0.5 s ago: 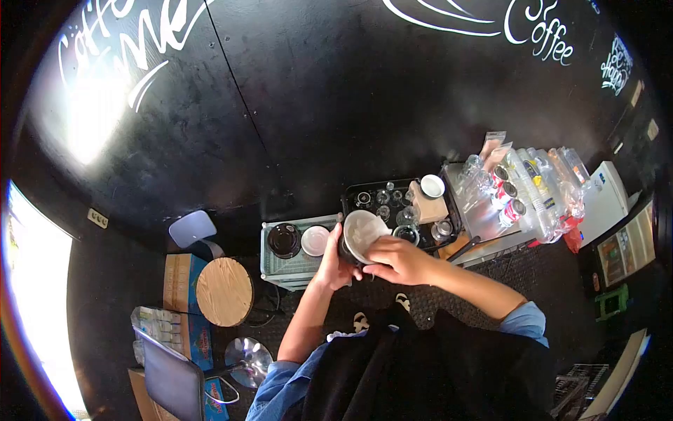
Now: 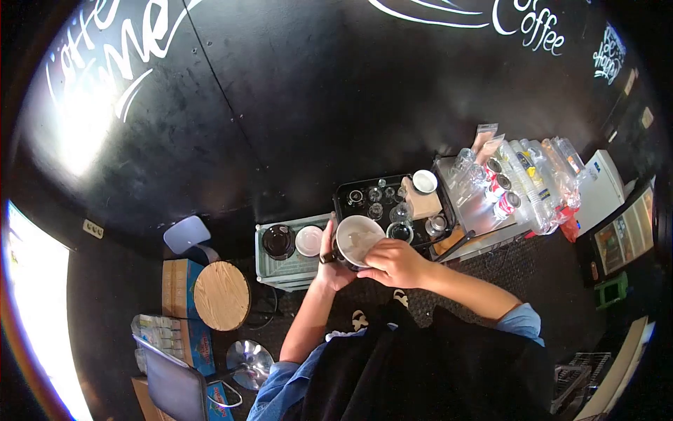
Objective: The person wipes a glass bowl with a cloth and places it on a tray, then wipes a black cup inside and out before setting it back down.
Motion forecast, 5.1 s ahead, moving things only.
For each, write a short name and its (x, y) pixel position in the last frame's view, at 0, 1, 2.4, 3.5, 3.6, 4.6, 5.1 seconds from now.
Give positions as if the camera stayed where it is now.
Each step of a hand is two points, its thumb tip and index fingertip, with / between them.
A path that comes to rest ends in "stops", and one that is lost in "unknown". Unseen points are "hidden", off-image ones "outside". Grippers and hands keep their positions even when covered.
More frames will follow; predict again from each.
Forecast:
black cup with white interior: (356, 242) (361, 252) (376, 226) (366, 224) (368, 224) (353, 214) (348, 222)
white wiping cloth: (362, 245) (364, 256) (361, 200) (361, 189) (365, 190) (361, 237) (376, 188)
left hand: (325, 224)/(361, 223) (338, 227)/(370, 233) (359, 234)/(371, 225) (348, 223)/(366, 213) (343, 221)/(363, 210) (324, 216)/(343, 211) (320, 221)/(339, 210)
right hand: (362, 277)/(368, 264) (370, 279)/(365, 260) (376, 217)/(371, 216) (375, 208)/(372, 201) (384, 204)/(372, 208) (375, 265)/(362, 247) (367, 224)/(372, 199)

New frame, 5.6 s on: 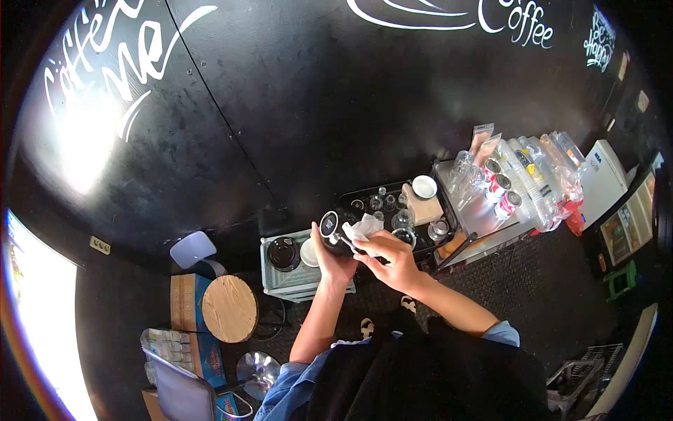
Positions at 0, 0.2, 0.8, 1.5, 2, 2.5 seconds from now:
black cup with white interior: (340, 232) (350, 238) (365, 233) (366, 256) (377, 254) (372, 234)
white wiping cloth: (363, 228) (358, 239) (366, 248) (373, 257) (391, 241) (405, 224)
left hand: (313, 228)/(338, 217) (325, 223)/(359, 228) (329, 229)/(365, 218) (344, 241)/(371, 241) (370, 252)/(384, 250) (382, 238)/(361, 224)
right hand: (362, 257)/(357, 242) (362, 268)/(350, 260) (363, 241)/(358, 231) (379, 278)/(380, 269) (391, 251)/(394, 251) (410, 226)/(411, 224)

